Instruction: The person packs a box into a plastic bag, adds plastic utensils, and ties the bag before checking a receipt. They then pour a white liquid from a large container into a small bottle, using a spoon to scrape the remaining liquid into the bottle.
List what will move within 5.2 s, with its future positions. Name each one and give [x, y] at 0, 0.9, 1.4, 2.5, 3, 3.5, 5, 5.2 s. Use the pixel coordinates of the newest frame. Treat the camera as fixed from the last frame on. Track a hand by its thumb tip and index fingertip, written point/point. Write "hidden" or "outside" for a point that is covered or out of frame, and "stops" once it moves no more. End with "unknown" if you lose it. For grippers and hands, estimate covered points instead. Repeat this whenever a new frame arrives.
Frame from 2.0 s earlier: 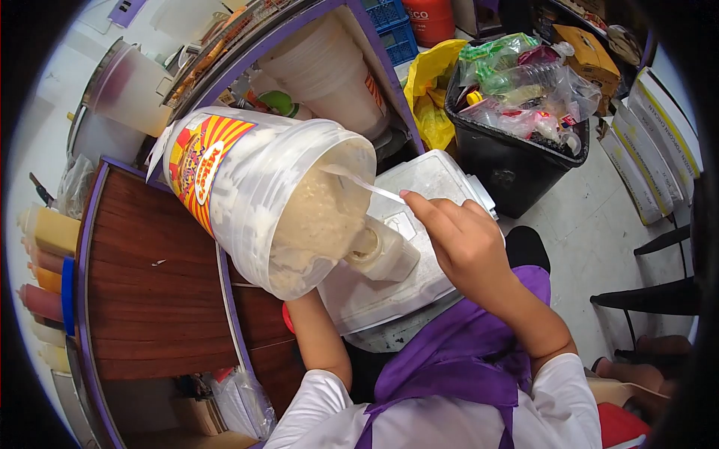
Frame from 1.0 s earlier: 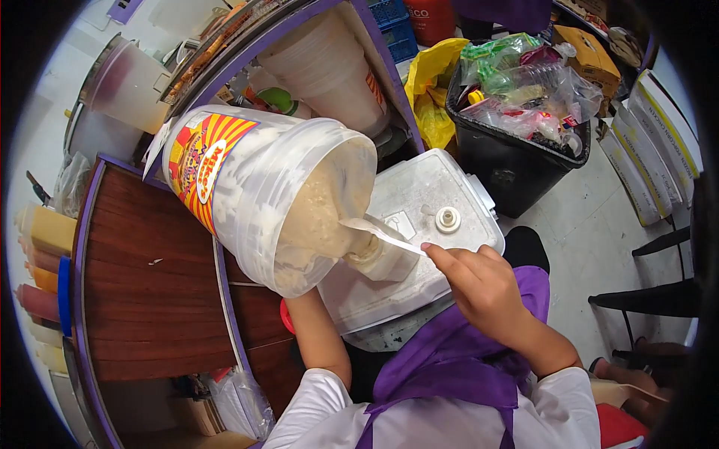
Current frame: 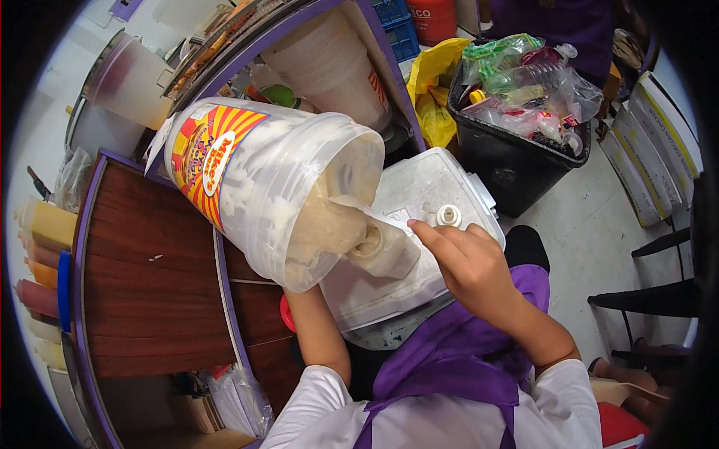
large clear plastic mayonnaise tub: hidden hidden hidden [278, 189] [292, 240] [298, 266] [293, 273] [293, 273]
white plastic spoon: [374, 214] [413, 221] [397, 224] [395, 239] [402, 231] [408, 226] [279, 261] [288, 261]
right hand: [443, 256]/[420, 223] [475, 257]/[462, 228] [462, 261]/[440, 232] [454, 264]/[433, 244] [443, 253]/[426, 239] [444, 249]/[426, 236] [277, 261]/[263, 258] [298, 268]/[297, 267]

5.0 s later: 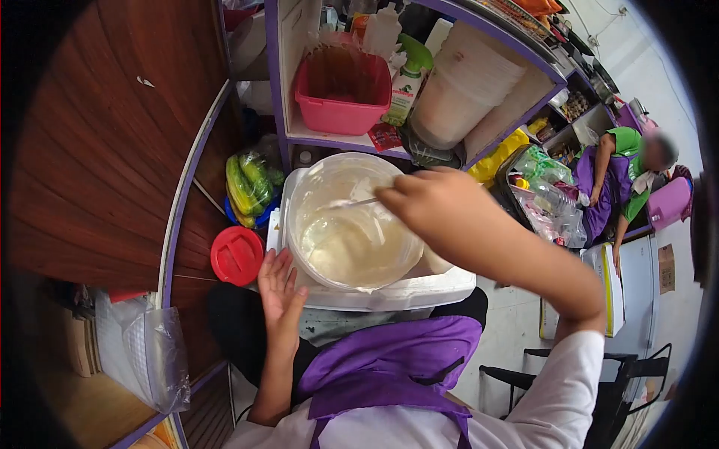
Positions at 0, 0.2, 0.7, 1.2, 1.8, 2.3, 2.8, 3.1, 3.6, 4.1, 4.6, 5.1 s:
white plastic spoon: [354, 204] [345, 208] [330, 215] stops
square plastic squeeze bottle: [436, 263] [436, 263] [436, 263] [436, 263] [436, 263] [436, 263] [436, 263] [436, 263] [436, 263] [445, 252] [465, 257] [460, 253]
white nozzle bottle cap: [455, 250] [455, 250] [455, 250] [455, 250] [455, 250] [455, 250] [494, 239] [489, 241] [465, 236] [470, 244] [494, 247] [488, 246]
left hand: [305, 287]/[271, 250] [334, 304]/[275, 244] [342, 309]/[285, 248] [234, 252]/[226, 241] [241, 259]/[226, 242] [293, 285]/[272, 241] [353, 351]/[359, 333] [399, 347]/[403, 314] [423, 303]/[408, 268] [445, 274]/[413, 241] [458, 287]/[441, 233] [464, 280]/[439, 244]
right hand: [409, 211]/[388, 196] [362, 223]/[357, 221] [380, 213]/[371, 213] [497, 316]/[493, 319] [454, 330]/[451, 331] [459, 270]/[477, 249] [489, 254]/[497, 231] [490, 269]/[497, 224] [464, 265]/[460, 220] [456, 261]/[479, 231] [495, 275]/[487, 233] [474, 272]/[483, 232]

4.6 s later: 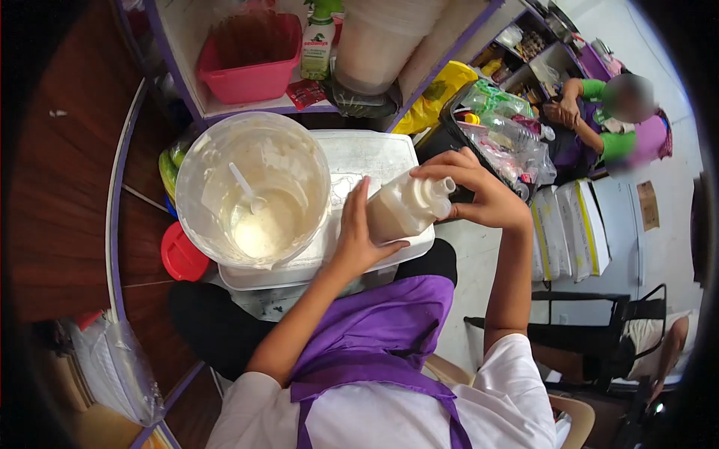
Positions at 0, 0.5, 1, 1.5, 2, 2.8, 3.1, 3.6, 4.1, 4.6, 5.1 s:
square plastic squeeze bottle: [402, 208] [394, 203] [398, 210] [395, 206] [393, 207] [405, 209] [410, 209] [410, 217] [429, 259] [578, 244] hidden
white nozzle bottle cap: [434, 191] [421, 190] [428, 198] [441, 195] [429, 197] [429, 197] [430, 197] [428, 205] [444, 251] [568, 219] hidden
left hand: [405, 243]/[369, 184] [412, 234]/[371, 197] [404, 243]/[379, 188] [405, 253]/[364, 206] [422, 236]/[383, 204] [418, 241]/[379, 182] [418, 249]/[388, 165] [422, 247]/[390, 186] [439, 295]/[419, 227] [593, 289]/[538, 185] unknown
right hand: [439, 224]/[420, 174] [410, 225]/[416, 175] [428, 225]/[421, 179] [432, 224]/[434, 177] [424, 228]/[419, 179] [422, 230]/[423, 180] [494, 212]/[491, 177] [446, 232]/[449, 231] [423, 282]/[427, 266] [435, 298]/[434, 292] [484, 366]/[469, 365]

